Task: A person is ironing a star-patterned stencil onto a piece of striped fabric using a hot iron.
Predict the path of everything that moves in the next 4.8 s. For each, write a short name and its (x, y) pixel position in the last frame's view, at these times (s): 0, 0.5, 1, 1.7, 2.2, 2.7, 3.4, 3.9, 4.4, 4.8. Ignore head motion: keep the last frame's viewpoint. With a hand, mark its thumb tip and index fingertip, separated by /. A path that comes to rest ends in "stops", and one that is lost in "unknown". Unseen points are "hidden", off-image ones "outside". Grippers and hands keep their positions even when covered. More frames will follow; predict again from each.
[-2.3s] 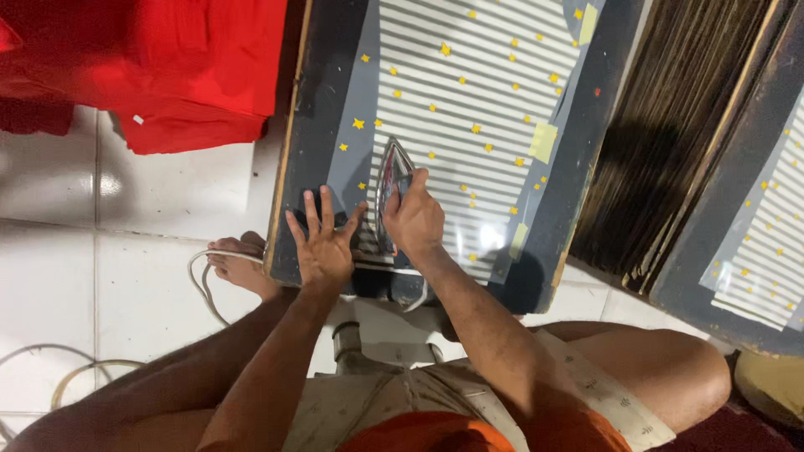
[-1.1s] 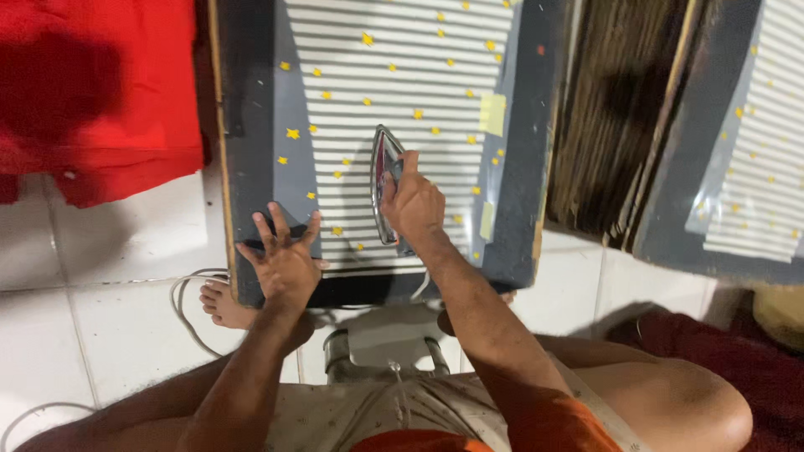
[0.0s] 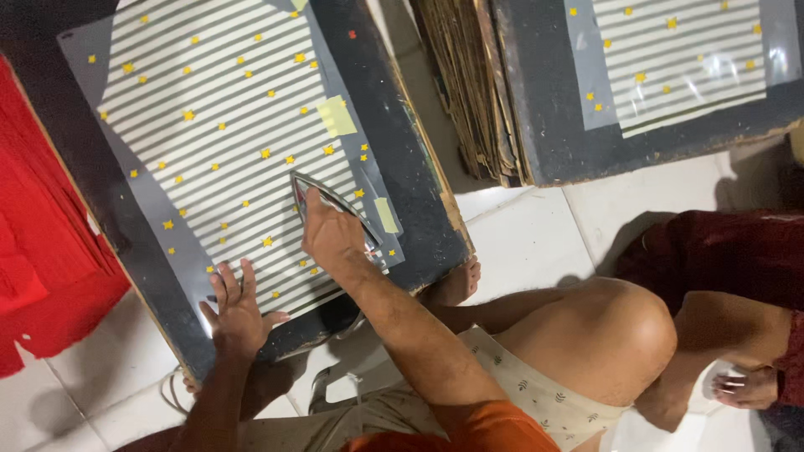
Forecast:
chrome and red corded clothes iron: (330, 213) (352, 209) (338, 201) (334, 193) (331, 194) (309, 153) (320, 187) (324, 211) (269, 166) (268, 169)
left hand: (289, 315)/(246, 262) (292, 307)/(249, 261) (287, 246)/(243, 222) (283, 244)/(241, 223) (244, 261)/(212, 240) (244, 259)/(212, 240) (243, 260)/(209, 240) (234, 276)/(213, 254) (239, 277)/(217, 255) (233, 279)/(210, 255)
right hand: (308, 223)/(312, 211) (341, 212)/(353, 193) (332, 195)/(344, 181) (331, 184)/(341, 171) (329, 185)/(339, 171) (305, 141)/(319, 126) (317, 180)/(328, 164) (321, 202)/(330, 187) (260, 155)/(269, 140) (263, 154)/(268, 139)

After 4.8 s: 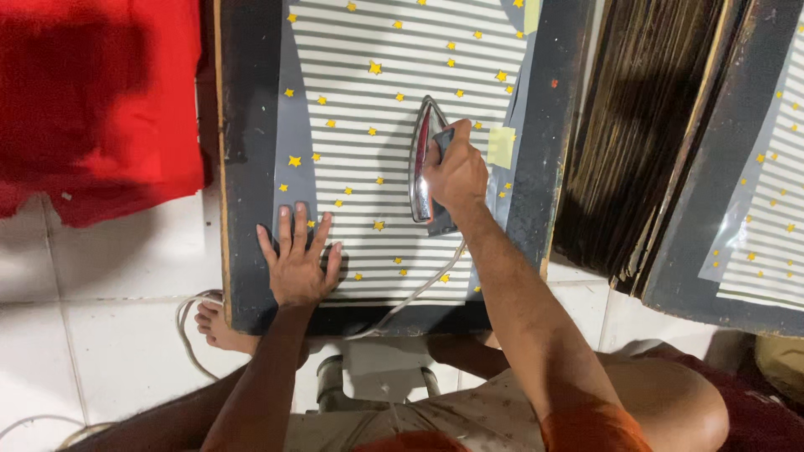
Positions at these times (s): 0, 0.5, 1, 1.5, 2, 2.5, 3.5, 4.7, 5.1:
chrome and red corded clothes iron: (430, 162) (406, 129) (385, 102) (348, 121) (344, 118) (332, 176) (337, 187) (345, 253) (425, 244)
left hand: (335, 245)/(330, 214) (336, 245)/(329, 213) (335, 247)/(328, 214) (335, 248)/(327, 214) (333, 247)/(319, 214) (314, 239)/(286, 218) (314, 246)/(303, 225) (305, 267)/(291, 240) (313, 266)/(311, 237)
right hand: (435, 147)/(447, 137) (411, 107)/(426, 98) (387, 73)/(403, 62) (345, 104)/(357, 88) (335, 95)/(352, 78) (326, 164)/(340, 147) (331, 171)/(343, 154) (341, 255)/(350, 236) (428, 243)/(447, 223)

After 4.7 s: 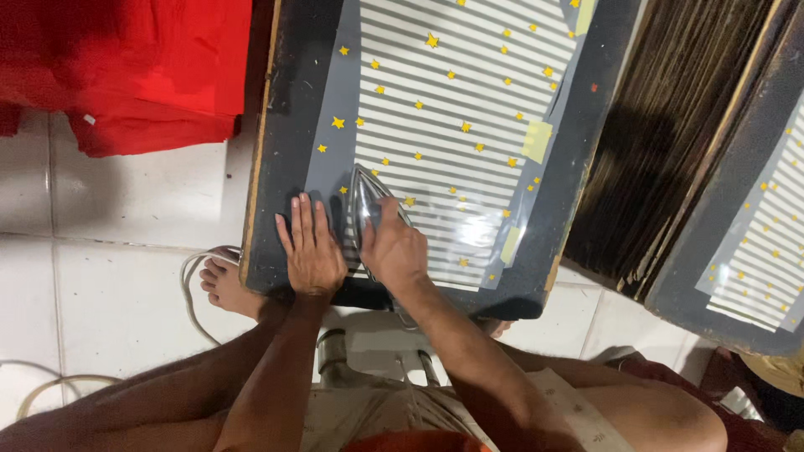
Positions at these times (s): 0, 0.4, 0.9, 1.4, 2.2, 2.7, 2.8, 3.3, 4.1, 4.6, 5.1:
chrome and red corded clothes iron: (372, 222) (447, 225) (407, 174) (479, 162) (497, 193) (475, 185) (469, 165) (498, 197) (488, 250) (484, 189) (495, 153)
left hand: (330, 232)/(320, 201) (337, 232)/(341, 202) (374, 210)/(361, 177) (375, 212)/(365, 177) (386, 211)/(371, 175) (382, 210)/(371, 176) (383, 211)/(370, 177) (387, 211)/(373, 175) (376, 220)/(362, 177) (398, 198)/(384, 160) (401, 196)/(386, 156)
right hand: (369, 224)/(378, 206) (452, 223)/(471, 206) (405, 166)/(420, 152) (475, 153)/(496, 144) (505, 185)/(518, 181) (475, 177)/(490, 171) (467, 153)/(484, 145) (504, 189)/(519, 186) (493, 242)/(515, 235) (486, 175)/(498, 172) (497, 144)/(510, 141)

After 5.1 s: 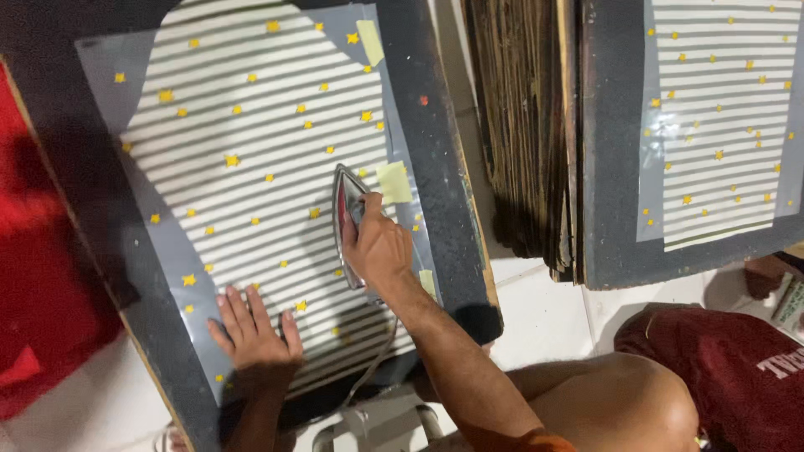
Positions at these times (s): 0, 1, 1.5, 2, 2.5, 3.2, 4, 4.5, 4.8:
chrome and red corded clothes iron: (353, 227) (363, 167) (359, 166) (360, 168) (316, 126) (316, 113) (310, 98) (311, 96) (288, 113)
left hand: (286, 313)/(249, 288) (282, 331)/(256, 308) (235, 430)/(230, 412) (328, 358)/(324, 332) (320, 345)/(306, 316) (317, 345)/(305, 316) stops
right hand: (349, 220)/(364, 206) (365, 137)/(388, 128) (366, 137)/(387, 132) (369, 138)/(389, 128) (317, 92)/(340, 75) (317, 75)/(340, 68) (311, 54)/(334, 55) (314, 53)/(336, 55) (280, 80)/(301, 68)

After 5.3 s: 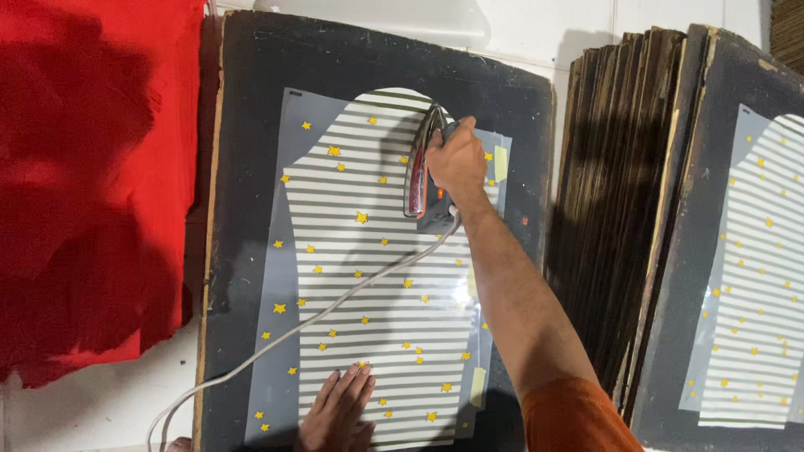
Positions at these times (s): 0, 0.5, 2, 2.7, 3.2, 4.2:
chrome and red corded clothes iron: (427, 166) (430, 166) (383, 159) (377, 162) (357, 181) (344, 202)
left hand: (375, 424)/(372, 380) (358, 364)/(359, 334) (305, 256)/(308, 219) (299, 254)/(303, 227) (293, 255)/(296, 231) (286, 256)/(290, 232)
right hand: (438, 134)/(465, 124) (440, 136)/(463, 127) (383, 126)/(402, 123) (377, 133)/(398, 123) (353, 151)/(375, 144) (342, 195)/(364, 163)

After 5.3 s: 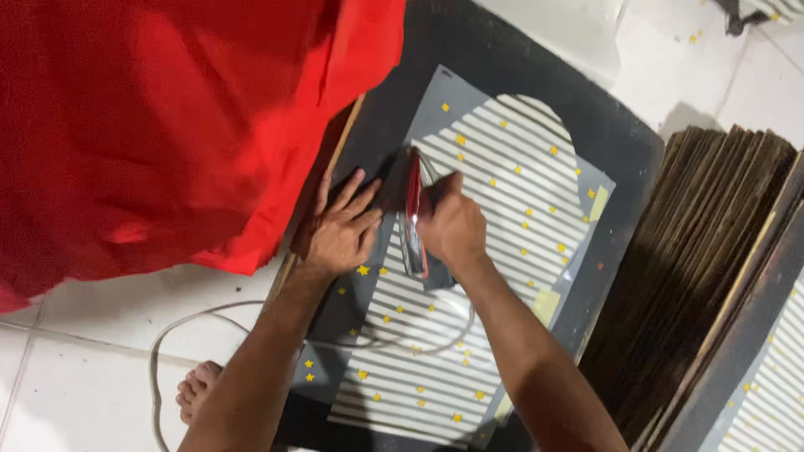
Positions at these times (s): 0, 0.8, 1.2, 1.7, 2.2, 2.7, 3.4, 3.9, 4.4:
chrome and red corded clothes iron: (421, 216) (415, 254) (400, 302) (400, 302) (405, 304) (396, 286) (410, 271) (405, 273) (383, 355)
left hand: (378, 222)/(387, 206) (376, 237)/(389, 214) (355, 290)/(359, 259) (345, 318)/(344, 282) stops
right hand: (422, 194)/(445, 191) (418, 239)/(436, 226) (400, 295)/(416, 280) (402, 289)/(417, 277) (416, 293)/(429, 283) (406, 270)/(422, 261) (417, 250)/(436, 241) (413, 253)/(430, 245) (385, 344)/(401, 333)

